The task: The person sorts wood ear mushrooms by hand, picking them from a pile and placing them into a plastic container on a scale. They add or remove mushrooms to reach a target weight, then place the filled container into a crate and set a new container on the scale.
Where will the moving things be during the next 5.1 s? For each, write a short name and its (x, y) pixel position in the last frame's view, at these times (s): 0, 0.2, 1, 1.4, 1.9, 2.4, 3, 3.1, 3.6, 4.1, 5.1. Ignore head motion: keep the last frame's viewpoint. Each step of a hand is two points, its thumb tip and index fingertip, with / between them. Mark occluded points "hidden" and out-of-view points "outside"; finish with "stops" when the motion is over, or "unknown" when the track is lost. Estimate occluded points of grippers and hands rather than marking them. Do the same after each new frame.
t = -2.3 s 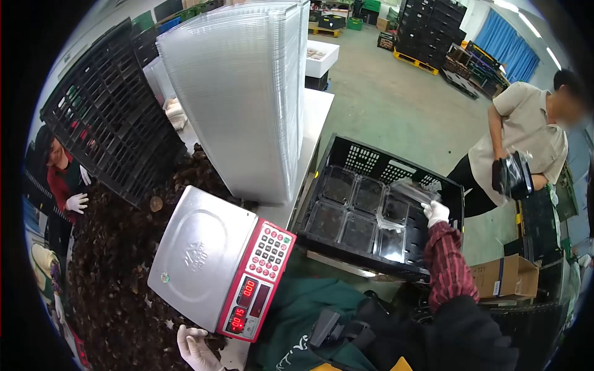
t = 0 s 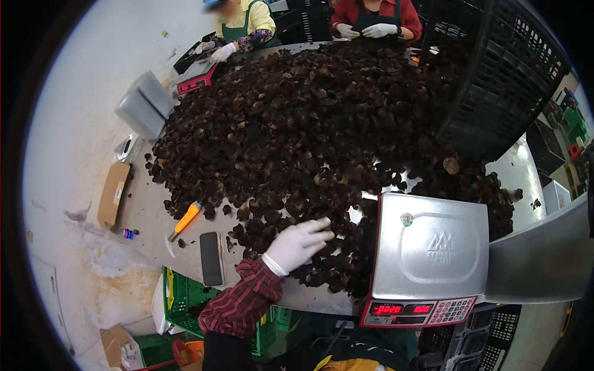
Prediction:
open clear clamshell container: hidden hidden (434, 240) (424, 231) stops
handful of wood ear mushrooms: hidden hidden (315, 226) (433, 251) (420, 256) (420, 256) (420, 256) (420, 256) (420, 256) (420, 256) hidden
handful of wood ear mushrooms: hidden hidden hidden hidden hidden hidden hidden hidden hidden (331, 250) (433, 252)

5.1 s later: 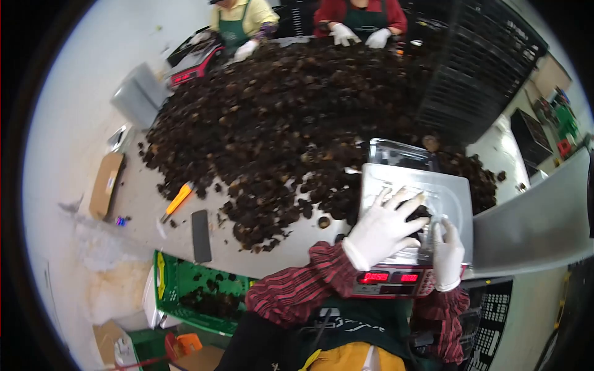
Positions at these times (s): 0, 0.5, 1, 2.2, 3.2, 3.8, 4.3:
handful of wood ear mushrooms: (416, 218) (398, 220) (398, 220) hidden hidden hidden hidden
handful of wood ear mushrooms: hidden hidden (299, 210) (385, 217) (391, 221) stops
left hand: (415, 245)/(424, 222) (267, 203)/(268, 189) (292, 223)/(298, 211) (378, 221)/(383, 210) (376, 185)/(382, 179) (213, 271)/(210, 260) (253, 227)/(252, 218)
right hand: (437, 226)/(444, 219) (449, 233)/(450, 228) (448, 234)/(449, 229) (396, 228)/(402, 203) (440, 235)/(443, 221) (446, 228)/(442, 231) (452, 236)/(450, 231)

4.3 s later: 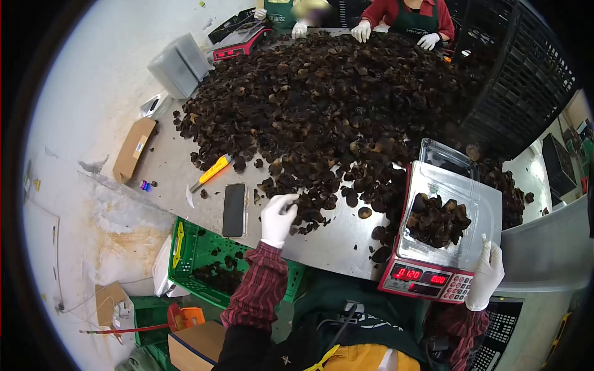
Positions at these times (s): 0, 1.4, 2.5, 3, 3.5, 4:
small bunch of wood ear mushrooms: hidden (435, 202) (442, 213) hidden hidden hidden
left hand: (294, 207)/(295, 198) (426, 203)/(436, 194) (382, 186)/(394, 178) (415, 204)/(419, 192) (368, 193)/(371, 187) (406, 184)/(412, 173)
right hand: (486, 244)/(484, 239) (468, 237)/(475, 231) (474, 240)/(480, 234) (475, 242)/(478, 235) (478, 245)/(482, 240) (476, 246)/(478, 241)

